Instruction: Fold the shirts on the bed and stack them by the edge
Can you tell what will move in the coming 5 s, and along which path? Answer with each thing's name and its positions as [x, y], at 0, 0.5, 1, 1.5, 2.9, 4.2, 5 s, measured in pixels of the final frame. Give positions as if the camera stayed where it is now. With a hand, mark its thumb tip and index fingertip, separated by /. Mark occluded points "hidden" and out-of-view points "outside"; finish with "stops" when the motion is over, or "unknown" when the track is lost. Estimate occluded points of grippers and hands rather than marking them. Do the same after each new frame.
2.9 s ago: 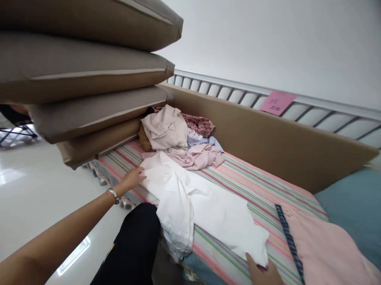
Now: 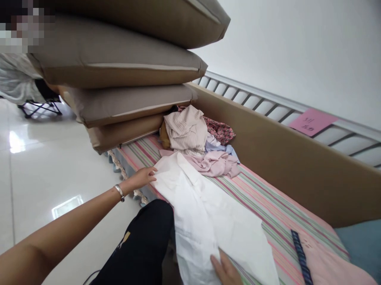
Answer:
white shirt: [210, 222] [212, 212] [207, 206] [211, 210] [206, 208] [201, 204] [197, 203]
left hand: [155, 179]/[157, 172] [152, 180]/[155, 177] [176, 206]/[175, 207] [172, 202]/[169, 205] [162, 190]/[162, 194] [166, 192]/[166, 187] [165, 193]/[165, 190]
right hand: [215, 249]/[211, 244] [244, 204]/[242, 201] [231, 254]/[228, 240] [229, 254]/[230, 245] [263, 268]/[254, 257] [217, 199]/[216, 205] [250, 249]/[246, 250]

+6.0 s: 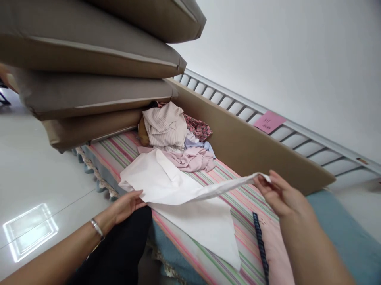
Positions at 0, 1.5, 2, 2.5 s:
white shirt: [186, 196] [186, 203] [178, 196] [180, 196]
left hand: [145, 191]/[146, 189] [137, 191]/[142, 186] [136, 175]/[136, 177] [137, 174]/[138, 177]
right hand: [268, 180]/[271, 171] [234, 244]/[233, 242] unknown

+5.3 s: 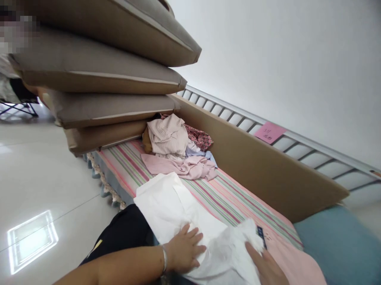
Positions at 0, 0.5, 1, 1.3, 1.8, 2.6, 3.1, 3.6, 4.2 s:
white shirt: [193, 224] [177, 208] [172, 204] [170, 210] [170, 214] [171, 212] [172, 210] [171, 212] [167, 212]
left hand: [201, 268]/[206, 248] [175, 263]/[175, 268] [169, 255]/[176, 246] [157, 218]/[163, 223] [162, 224]/[160, 232] [143, 193]/[145, 190] [150, 181]/[147, 184] [142, 189]/[137, 191] [136, 199]/[141, 191]

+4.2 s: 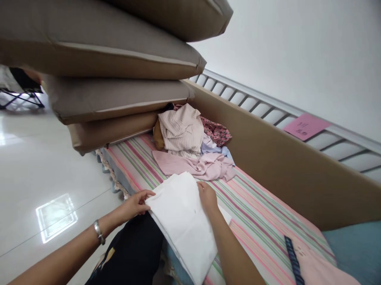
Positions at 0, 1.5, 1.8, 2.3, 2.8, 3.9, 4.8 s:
white shirt: [186, 222] [189, 219] [189, 219] [187, 218] [188, 215] [210, 236] outside
left hand: [151, 207]/[155, 196] [150, 199]/[160, 185] [145, 198]/[151, 189] [179, 226]/[185, 208] [169, 197]/[171, 185] [205, 194]/[199, 189] unknown
right hand: [200, 184]/[195, 183] [197, 266]/[194, 264] [193, 269]/[192, 268] [190, 220]/[194, 208] [193, 221]/[196, 209] [252, 271]/[243, 261] outside

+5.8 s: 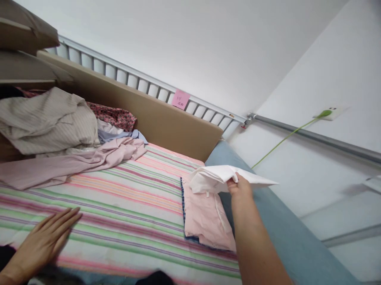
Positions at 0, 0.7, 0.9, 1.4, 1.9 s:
white shirt: [221, 177] [211, 199] [209, 203] [210, 210] [209, 210]

